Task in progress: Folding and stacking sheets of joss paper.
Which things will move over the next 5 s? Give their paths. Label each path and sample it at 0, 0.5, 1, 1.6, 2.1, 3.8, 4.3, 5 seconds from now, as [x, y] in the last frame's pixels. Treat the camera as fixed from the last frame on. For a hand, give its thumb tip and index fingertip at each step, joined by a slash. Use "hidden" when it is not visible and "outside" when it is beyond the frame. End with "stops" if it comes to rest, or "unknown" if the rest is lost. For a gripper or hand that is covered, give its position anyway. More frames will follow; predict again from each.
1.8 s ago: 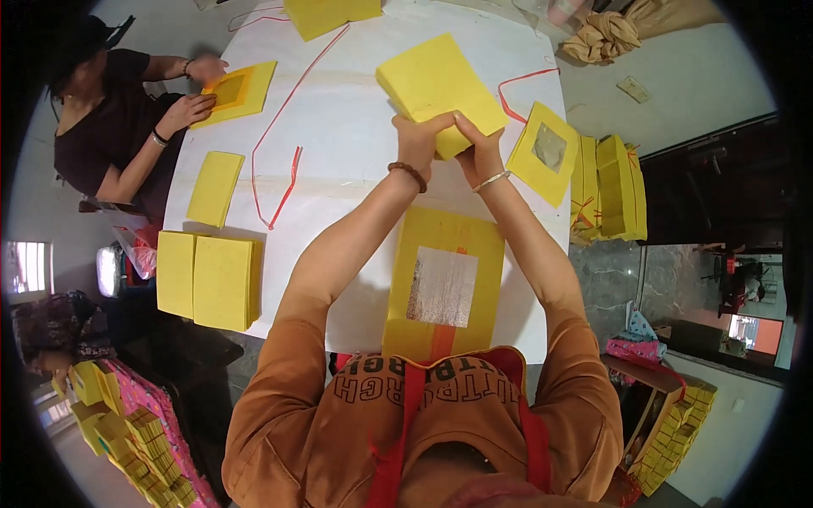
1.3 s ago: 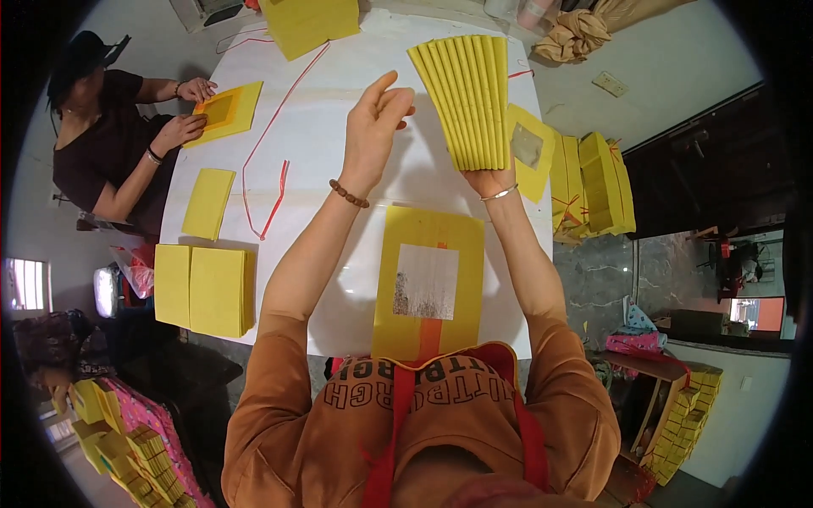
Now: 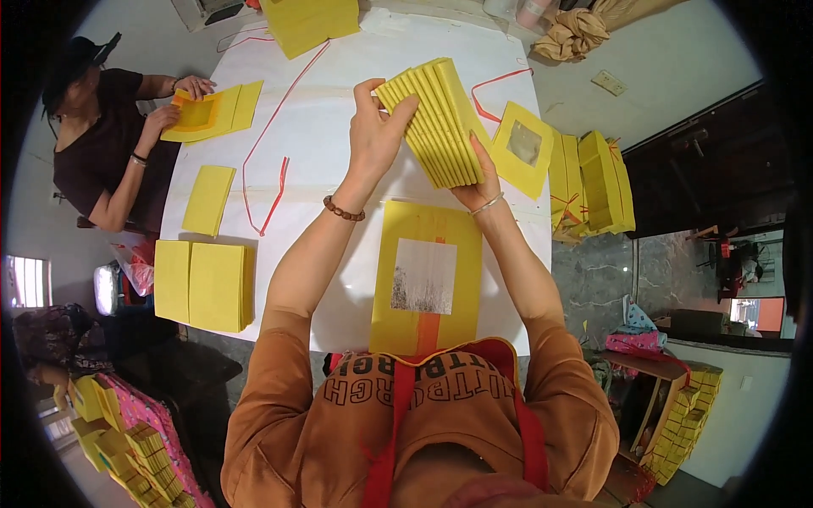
thick stack of folded yellow joss paper: [437, 122] [434, 118] [401, 102] [392, 92] [392, 93] hidden hidden hidden
left hand: [417, 99]/[385, 85] [395, 91]/[378, 99] [370, 101]/[364, 104] [367, 94]/[346, 105] [368, 91]/[350, 103] [356, 271]/[377, 259] [355, 310]/[365, 267] [389, 346]/[396, 334]
right hand: [474, 132]/[449, 127] [465, 125]/[451, 120] [426, 93]/[453, 100] [417, 93]/[415, 96] [419, 91]/[421, 96] [478, 287]/[467, 258] unknown

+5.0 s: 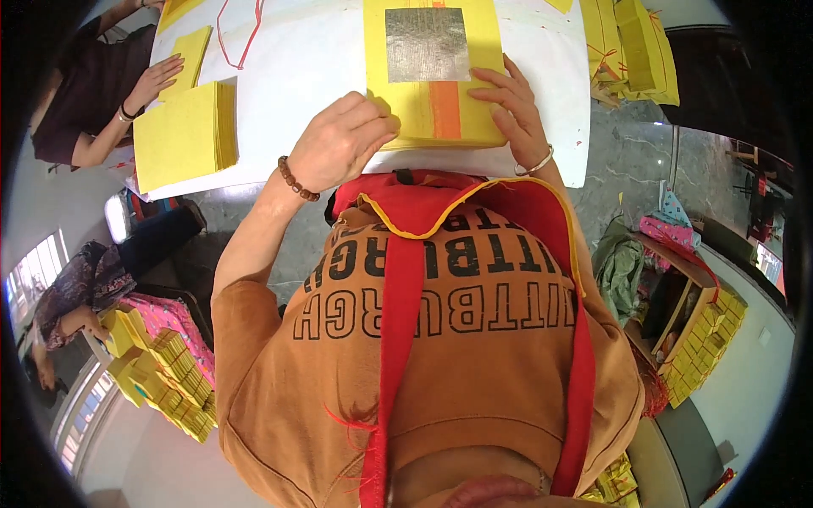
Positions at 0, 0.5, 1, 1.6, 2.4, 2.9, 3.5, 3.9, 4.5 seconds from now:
yellow joss paper sheets with silver foil: [431, 53] [431, 51] [431, 48] [431, 47] [428, 46] [429, 45] [428, 44] [428, 50] [431, 78]
left hand: [388, 140]/[395, 122] [382, 122]/[382, 119] [378, 112]/[375, 113] [375, 115]/[372, 116] [397, 147]/[426, 116] [394, 130]/[405, 115] [381, 110]/[391, 76] [382, 106]/[398, 79] [375, 110]/[394, 99]
right hand: [486, 110]/[471, 95] [516, 103]/[470, 94] [483, 129]/[474, 98] [476, 126]/[471, 96] [478, 102]/[471, 91] [481, 108]/[474, 89] [477, 105]/[476, 85] [483, 111]/[476, 88] [493, 118]/[479, 104]

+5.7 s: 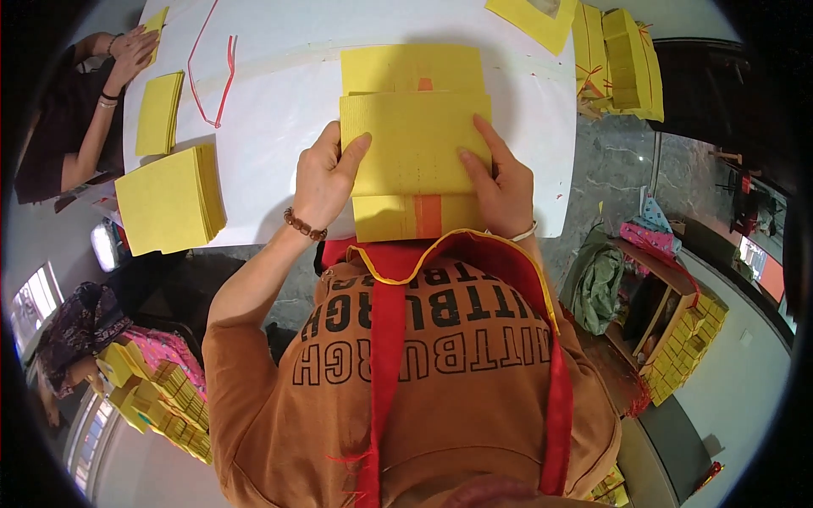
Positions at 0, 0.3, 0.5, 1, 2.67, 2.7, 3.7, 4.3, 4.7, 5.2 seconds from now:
yellow joss paper sheets with silver foil: [415, 144] [412, 142] [413, 142] [415, 141] [406, 144] [407, 144] [388, 69] [335, 1] [329, 6] hidden
left hand: [364, 138]/[361, 139] [364, 138]/[357, 145] [363, 136]/[358, 144] [351, 131]/[332, 98] [420, 185]/[411, 109] [421, 187]/[412, 110] [355, 109]/[381, 58] [348, 27]/outside [346, 27]/outside [384, 229]/[398, 194]
right hand: [462, 159]/[473, 126] [467, 156]/[477, 129] [467, 154]/[475, 130] [469, 152]/[476, 129] [401, 185]/[417, 121] [405, 185]/[421, 120] [470, 189]/[521, 107] [436, 203]/[447, 142] [447, 199]/[451, 140] [441, 178]/[440, 143]

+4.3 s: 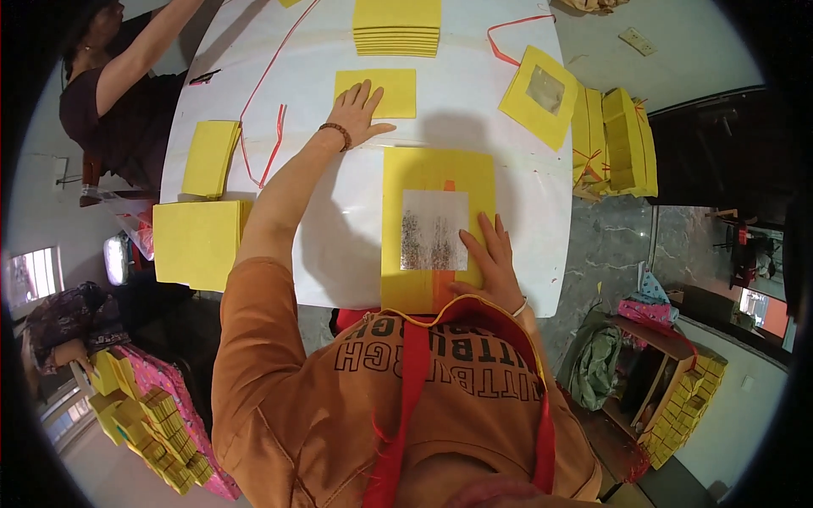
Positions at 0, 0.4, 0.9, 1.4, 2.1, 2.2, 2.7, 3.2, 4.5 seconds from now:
yellow joss paper sheets with silver foil: [437, 230] [437, 230] [432, 223] [432, 224] [430, 215] [431, 213] [436, 254] [436, 238] [432, 233]
left hand: [382, 118]/[379, 89] [381, 118]/[373, 88] [403, 306]/[418, 277] [405, 296]/[404, 288] [392, 257]/[389, 260] [391, 263]/[392, 258] [387, 283]/[408, 264] [396, 256]/[389, 251] [446, 264]/[460, 227]
right hand: [448, 287]/[461, 235] [458, 284]/[464, 234] [454, 266]/[456, 236] [478, 250]/[456, 239] [469, 263]/[457, 245] [466, 262]/[458, 245] [479, 281]/[465, 276] [468, 265]/[468, 244] [470, 239]/[482, 216]

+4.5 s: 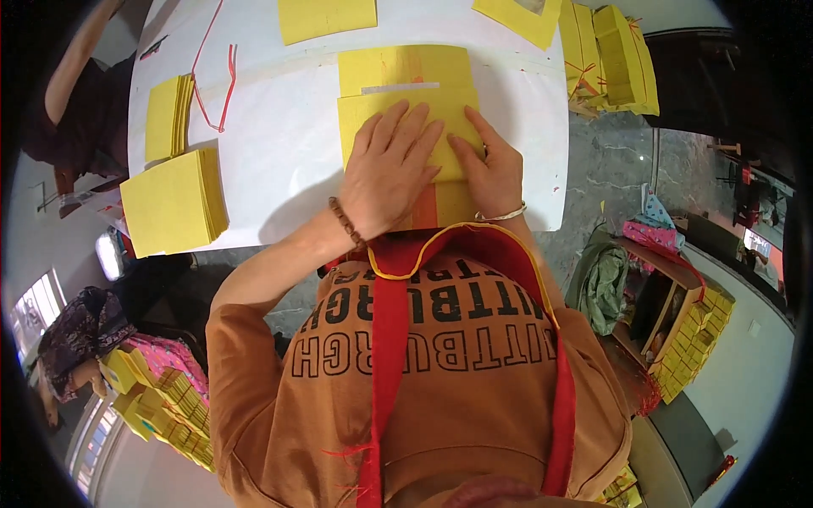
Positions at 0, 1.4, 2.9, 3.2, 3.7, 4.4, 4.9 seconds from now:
yellow joss paper sheets with silver foil: [409, 137] [403, 136] [324, 9] [323, 7] [320, 26] stops
left hand: [429, 168]/[438, 123] [414, 192]/[414, 133] [332, 37]/[339, 10] [354, 30]/[337, 6] [329, 17]/[331, 2] [387, 213]/[385, 202] [378, 198]/[375, 194]
right hand: [454, 139]/[467, 114] [429, 158]/[444, 103] [457, 157]/[454, 123] [452, 153]/[453, 119] [454, 168]/[450, 141] [468, 147]/[445, 152] [492, 138]/[446, 153]

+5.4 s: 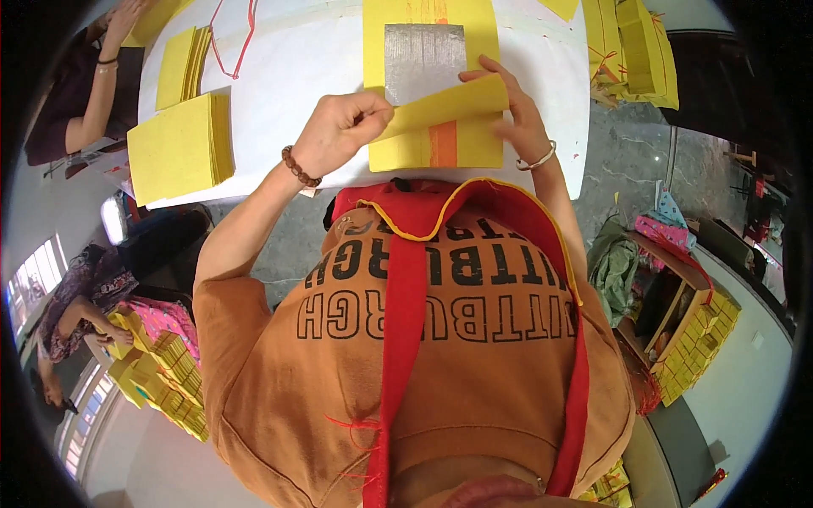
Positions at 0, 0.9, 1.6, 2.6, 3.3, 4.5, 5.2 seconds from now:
yellow joss paper sheets with silver foil: [429, 65] [430, 124] [433, 92] [431, 90] [430, 91] outside outside
left hand: [386, 118]/[381, 123] [384, 164]/[390, 140] [383, 95]/[385, 95] [445, 107]/[450, 59] [420, 106]/[435, 65] outside [342, 3]/outside
right hand: [487, 101]/[464, 99] [487, 161]/[479, 146] [474, 108]/[482, 81] [474, 103]/[479, 80] [410, 129]/[424, 68] [511, 91]/[511, 52] [477, 114]/[472, 84]

